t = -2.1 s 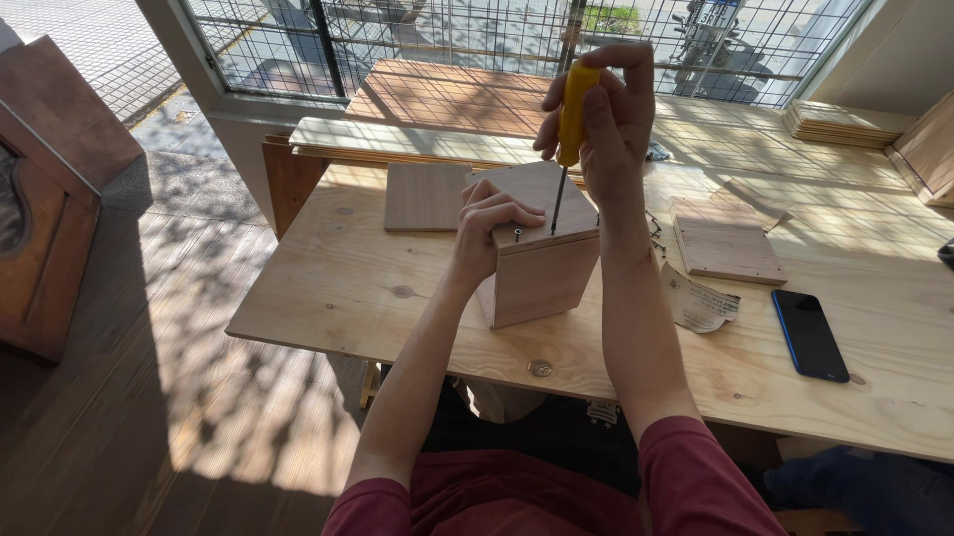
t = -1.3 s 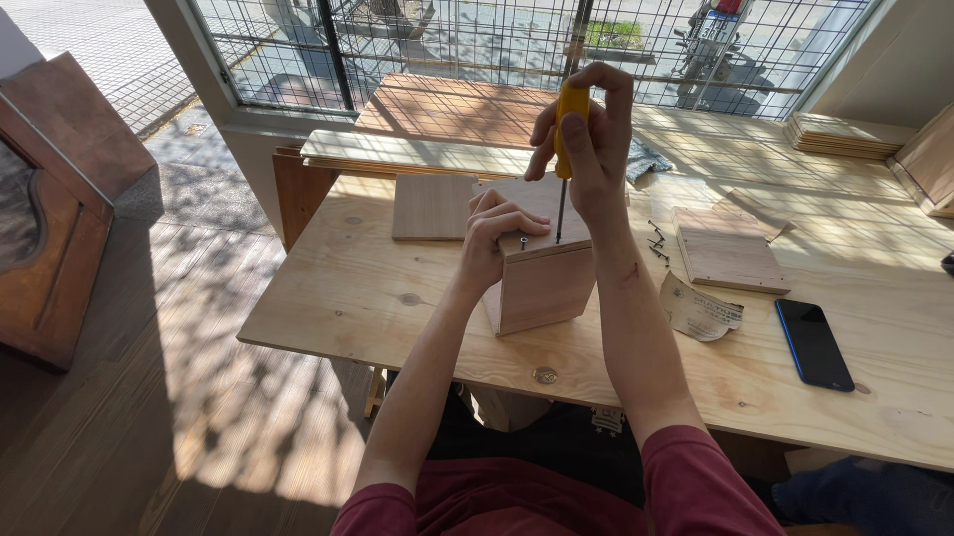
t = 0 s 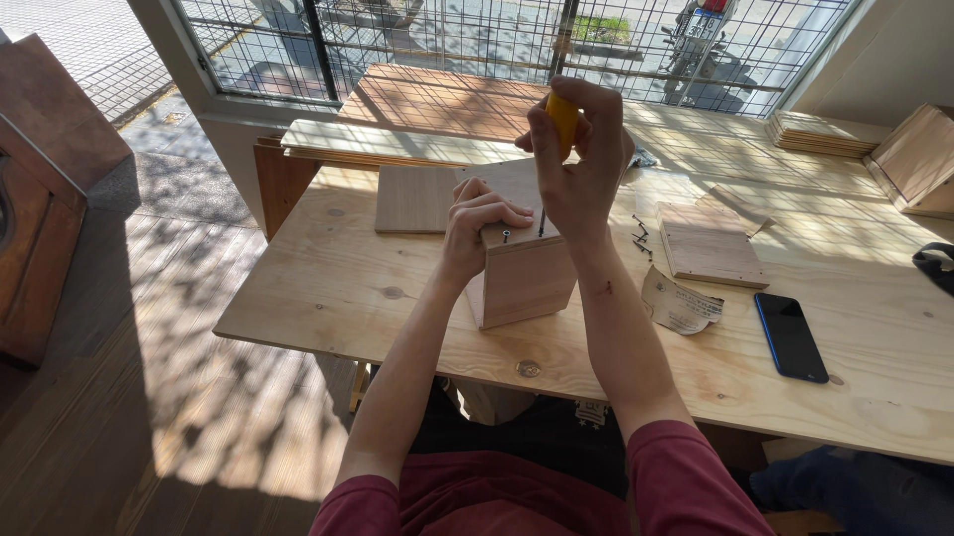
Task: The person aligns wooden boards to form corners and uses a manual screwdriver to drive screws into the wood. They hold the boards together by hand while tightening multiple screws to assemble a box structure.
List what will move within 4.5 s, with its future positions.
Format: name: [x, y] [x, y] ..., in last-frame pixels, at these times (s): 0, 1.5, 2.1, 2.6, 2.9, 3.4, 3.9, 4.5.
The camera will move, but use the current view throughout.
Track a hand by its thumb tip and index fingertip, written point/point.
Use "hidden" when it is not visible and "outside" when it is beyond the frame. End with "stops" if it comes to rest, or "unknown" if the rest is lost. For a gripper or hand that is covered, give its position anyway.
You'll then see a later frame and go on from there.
left hand: [517, 212]/[529, 225] [518, 214]/[529, 224] [531, 232]/[529, 224] [520, 216]/[528, 225] stops
right hand: [533, 110]/[555, 90] [557, 95]/[563, 80] [548, 112]/[551, 87] [584, 100]/[580, 95] [542, 94]/[559, 90] [580, 87]/[577, 80] [542, 94]/[561, 91] [550, 98]/[569, 88]

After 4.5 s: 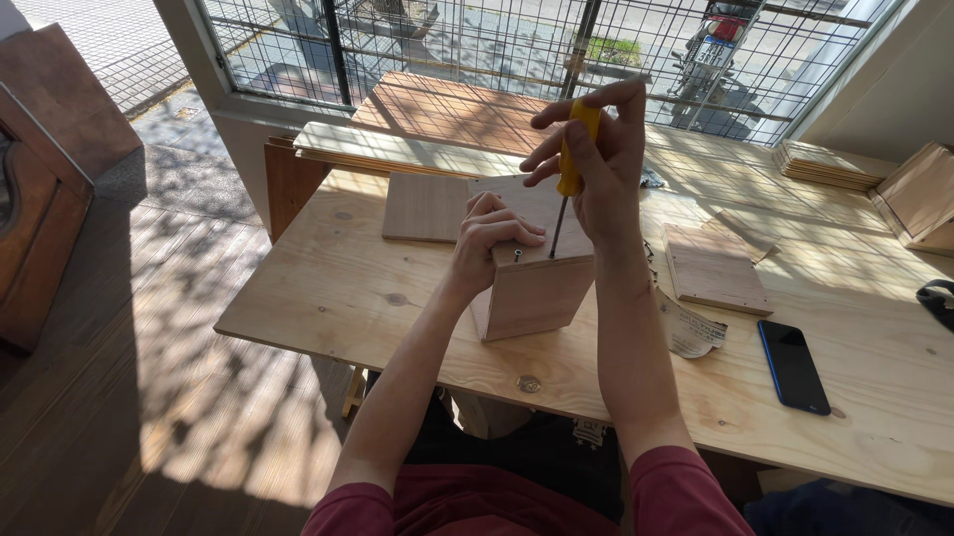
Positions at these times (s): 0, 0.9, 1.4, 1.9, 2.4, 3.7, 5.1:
yellow-handled screwdriver: [572, 170] [578, 165] [598, 168] [583, 194] [569, 193] [575, 180] [647, 151]
left hand: [528, 231]/[541, 243] [532, 233]/[538, 243] [534, 247]/[540, 256] [495, 228]/[528, 224] stops
right hand: [569, 119]/[589, 111] [555, 122]/[589, 115] [621, 117]/[616, 114] [592, 158]/[584, 154] [567, 147]/[557, 141] [566, 141]/[562, 131] [670, 109]/[677, 85]

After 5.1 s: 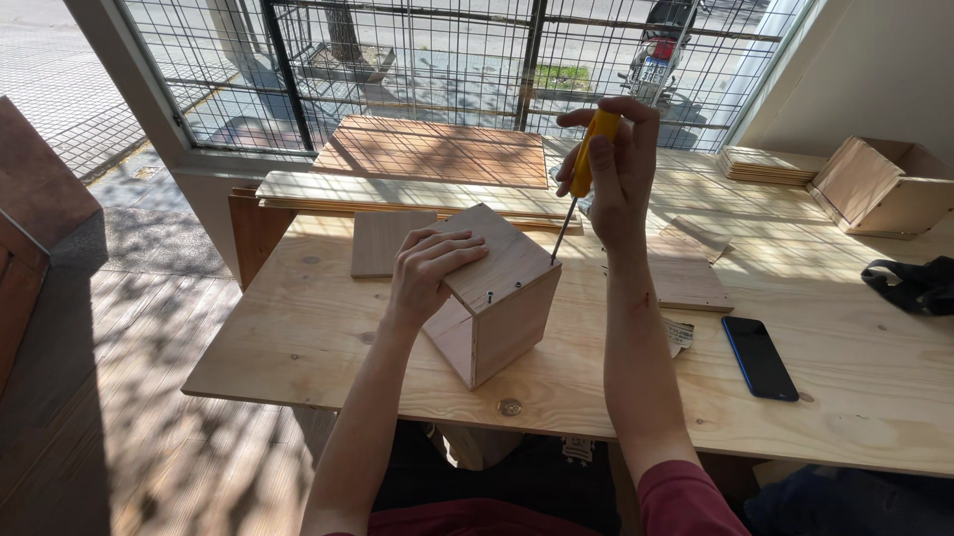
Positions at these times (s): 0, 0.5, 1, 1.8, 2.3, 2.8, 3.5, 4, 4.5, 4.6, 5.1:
yellow-handled screwdriver: [584, 173] [561, 186] [577, 184] [574, 174] [567, 177] [574, 185] [577, 180] [581, 177] [575, 187] [580, 185] [569, 182]
right hand: [598, 134]/[601, 112] [586, 142]/[559, 132] [580, 143]/[588, 142] [581, 130]/[586, 120] [554, 137]/[564, 128] [578, 139]/[591, 124] [573, 134]/[580, 134] [583, 131]/[580, 126] [594, 136]/[583, 133] [602, 134]/[593, 134] [581, 136]/[577, 123]

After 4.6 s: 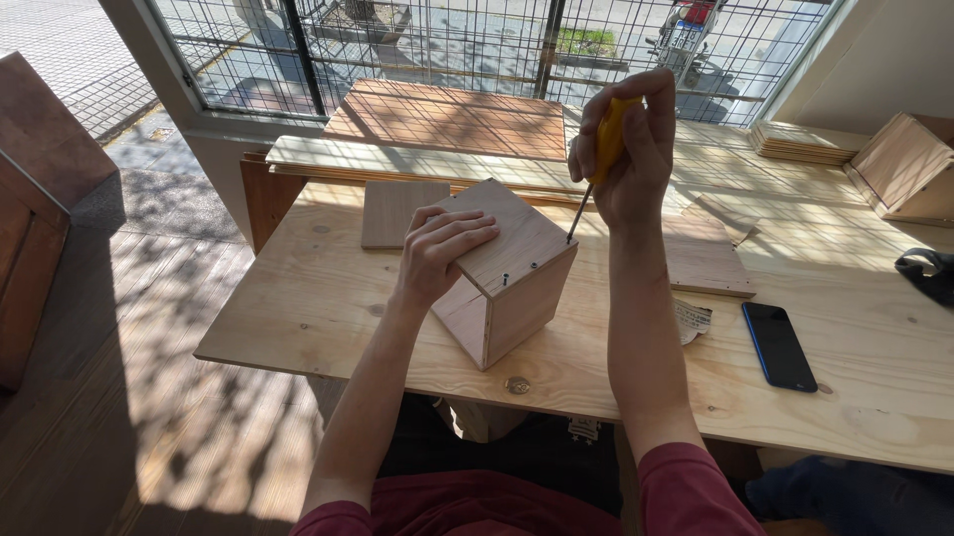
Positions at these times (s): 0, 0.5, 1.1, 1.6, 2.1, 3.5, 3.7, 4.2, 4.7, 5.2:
yellow-handled screwdriver: [604, 158] [592, 155] [597, 143] [590, 150] [597, 158] [591, 149] [579, 155] [578, 158] [590, 156] [583, 148]
right hand: [632, 102]/[622, 101] [609, 103]/[605, 89] [590, 99]/[601, 83] [618, 103]/[602, 76] [614, 115]/[617, 90] [577, 104]/[597, 83] [593, 102]/[585, 85] [575, 117]/[584, 96] [588, 117]/[606, 97] [588, 102]/[589, 86]

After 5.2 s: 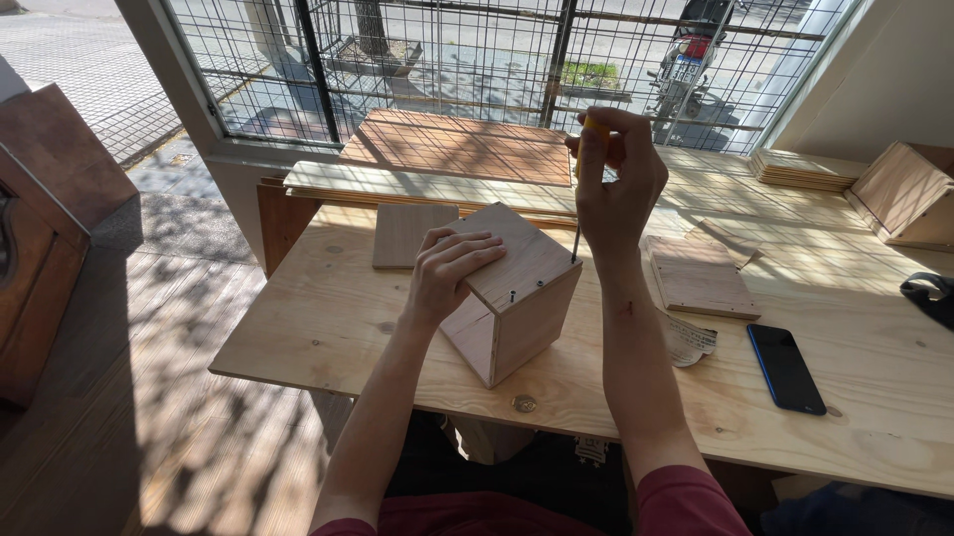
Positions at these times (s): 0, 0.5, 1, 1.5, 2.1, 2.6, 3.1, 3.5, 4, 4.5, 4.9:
yellow-handled screwdriver: [587, 173] [591, 183] [588, 186] [597, 182] [599, 177] [602, 175] [607, 175] [604, 176] [595, 168] [609, 172] [599, 175]
right hand: [592, 131]/[592, 117] [585, 142]/[601, 126] [606, 138]/[600, 125] [627, 132]/[616, 124] [610, 120]/[617, 129] [594, 129]/[609, 129] [601, 127]/[613, 125] [618, 120]/[629, 122] [592, 126]/[598, 117] [604, 125]/[616, 120] [593, 130]/[602, 127]

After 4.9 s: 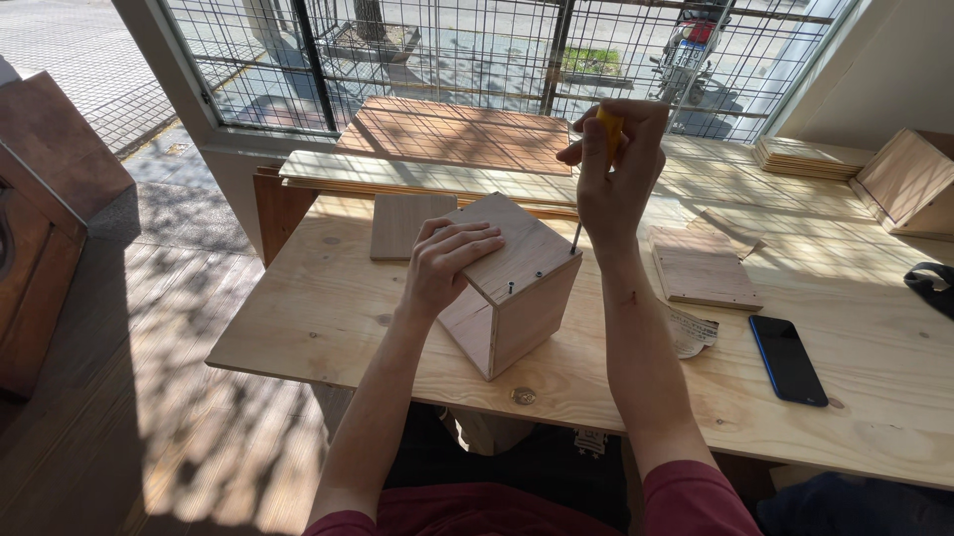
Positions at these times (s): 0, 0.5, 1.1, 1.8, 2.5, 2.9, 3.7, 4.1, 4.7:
yellow-handled screwdriver: [601, 164] [605, 162] [607, 164] [598, 160] [552, 189] [538, 191] [532, 192] [535, 191] [548, 166]
partly assembled wooden box: [507, 286] [509, 285] [508, 285] [506, 285] [501, 285] [501, 285] [502, 285] [502, 287] [477, 264]
left hand: [473, 242]/[503, 241] [475, 242]/[504, 239] [474, 241]/[503, 240] [473, 241]/[502, 241] [476, 243]/[502, 241] [476, 242]/[502, 242] [475, 242]/[502, 240] [485, 245]/[503, 243] [452, 234]/[476, 228]
right hand: [595, 117]/[604, 114] [606, 111]/[613, 110] [597, 116]/[620, 114] [609, 108]/[612, 104] [583, 130]/[582, 124] [570, 145]/[558, 133] [560, 147]/[551, 131] [557, 153]/[549, 115] [552, 127]/[564, 103]

